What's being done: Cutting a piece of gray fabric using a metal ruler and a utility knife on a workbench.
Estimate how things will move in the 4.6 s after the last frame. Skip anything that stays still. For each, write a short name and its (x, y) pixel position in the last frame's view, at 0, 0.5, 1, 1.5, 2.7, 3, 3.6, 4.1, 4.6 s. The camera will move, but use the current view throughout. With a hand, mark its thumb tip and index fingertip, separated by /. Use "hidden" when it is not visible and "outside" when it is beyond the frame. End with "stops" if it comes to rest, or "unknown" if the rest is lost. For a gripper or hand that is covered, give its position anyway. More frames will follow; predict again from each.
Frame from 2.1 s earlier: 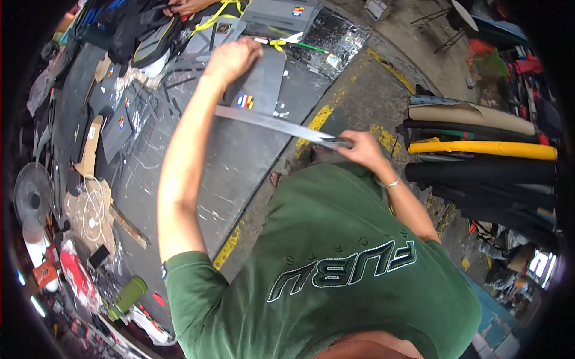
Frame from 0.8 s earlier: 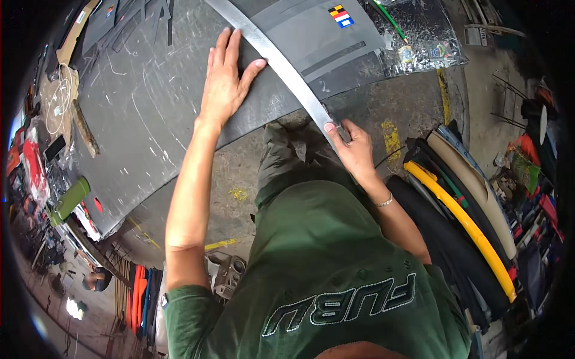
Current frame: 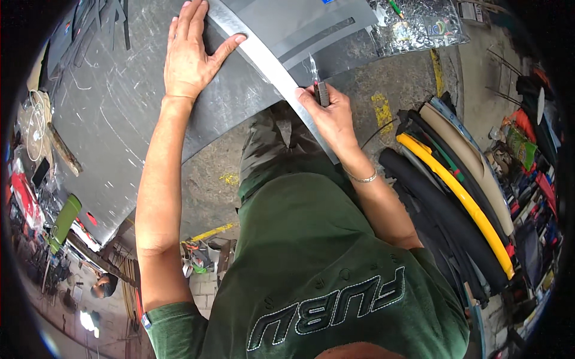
long metal ruler: (264, 58) (264, 58) (263, 58) (252, 48) (252, 44) (253, 46) (254, 45) (250, 40) (254, 44)

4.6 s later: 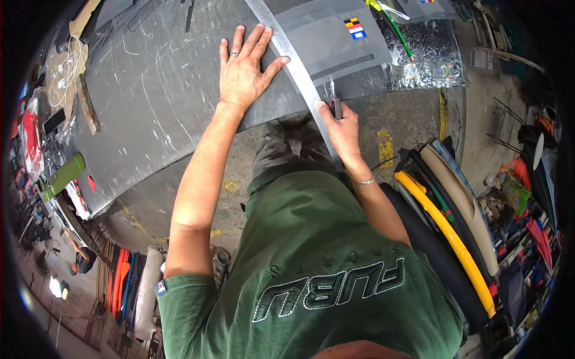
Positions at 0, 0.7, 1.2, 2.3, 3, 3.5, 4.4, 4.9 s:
utility knife: (336, 106) (362, 106) (311, 43) (303, 46) (302, 46) (297, 39) (301, 42) outside
left hand: (291, 61)/(273, 29) (295, 58)/(281, 26) stops
right hand: (322, 103)/(325, 110) (353, 109)/(364, 96) (318, 56)/(317, 29) (313, 61)/(305, 31) (312, 61)/(303, 31) (310, 57)/(300, 27) (316, 60)/(301, 30) outside

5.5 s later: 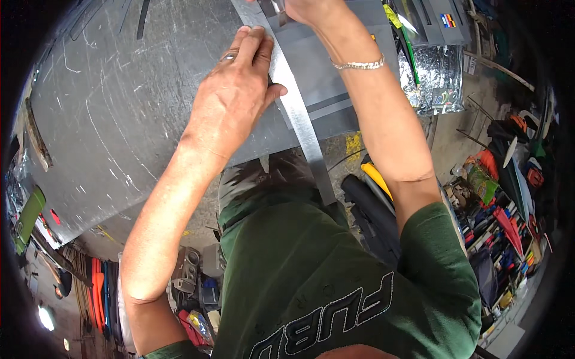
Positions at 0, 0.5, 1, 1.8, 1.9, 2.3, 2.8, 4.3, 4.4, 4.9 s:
long metal ruler: (282, 74) (281, 74) (283, 75) (280, 76) (280, 75) (278, 78) (253, 72) (176, 101) stops
utility knife: (279, 9) (270, 20) (271, 20) (269, 22) (270, 22) (279, 108) (289, 187) (189, 124) stops
thin gray fabric strip: hidden hidden hidden hidden hidden hidden hidden (276, 8) (280, 7) (318, 15)
left hand: (282, 84)/(273, 37) (282, 85)/(274, 38) (284, 86)/(276, 37) (281, 84)/(274, 37) (284, 84)/(275, 38) (280, 82)/(268, 37) (265, 46)/(267, 10) (261, 18)/(255, 12) (265, 16)/(265, 7) (257, 29)/(256, 20)
right hand: outside outside outside outside outside outside (298, 176)/(304, 164) (301, 26)/(295, 6) (299, 25)/(293, 8) outside

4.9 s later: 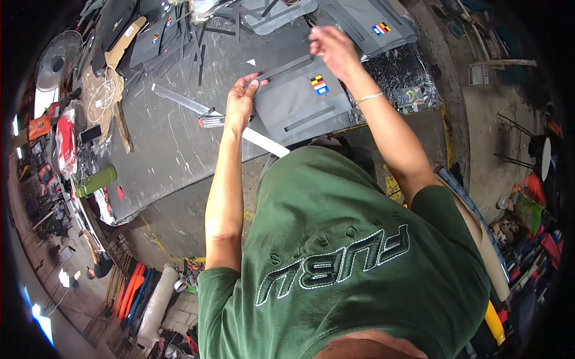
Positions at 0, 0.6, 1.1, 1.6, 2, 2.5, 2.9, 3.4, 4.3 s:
utility knife: (217, 122) (217, 122) (217, 122) (217, 122) (217, 122) (217, 122) (210, 120) (211, 134) (289, 72)
gray fabric panel with flag patch: (298, 97) (295, 100) (290, 97) (287, 102) (294, 105) (288, 100) stops
thin gray fabric strip: (289, 66) (355, 54) (305, 111) (193, 63) hidden hidden hidden hidden hidden
left hand: (261, 80)/(262, 75) (257, 82)/(257, 78) (319, 127)/(311, 116) (208, 53)/(206, 57) (285, 79)/(267, 60) (218, 108)/(206, 102) (191, 134)/(186, 128) (169, 132)/(171, 128) (282, 65)/(278, 63)
right hand: (317, 33)/(315, 34) (380, 34)/(379, 35) (306, 111)/(309, 111) (327, 91)/(340, 71) (324, 83)/(325, 66) (263, 122)/(258, 112) (236, 126)/(227, 129) (235, 130)/(228, 124) (307, 80)/(310, 64)

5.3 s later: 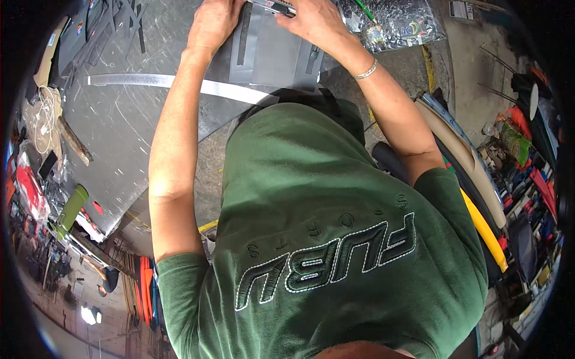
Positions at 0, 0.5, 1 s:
utility knife: (274, 6) (315, 3) (342, 1)
right hand: (286, 19)/outside (314, 11)/outside (326, 7)/outside

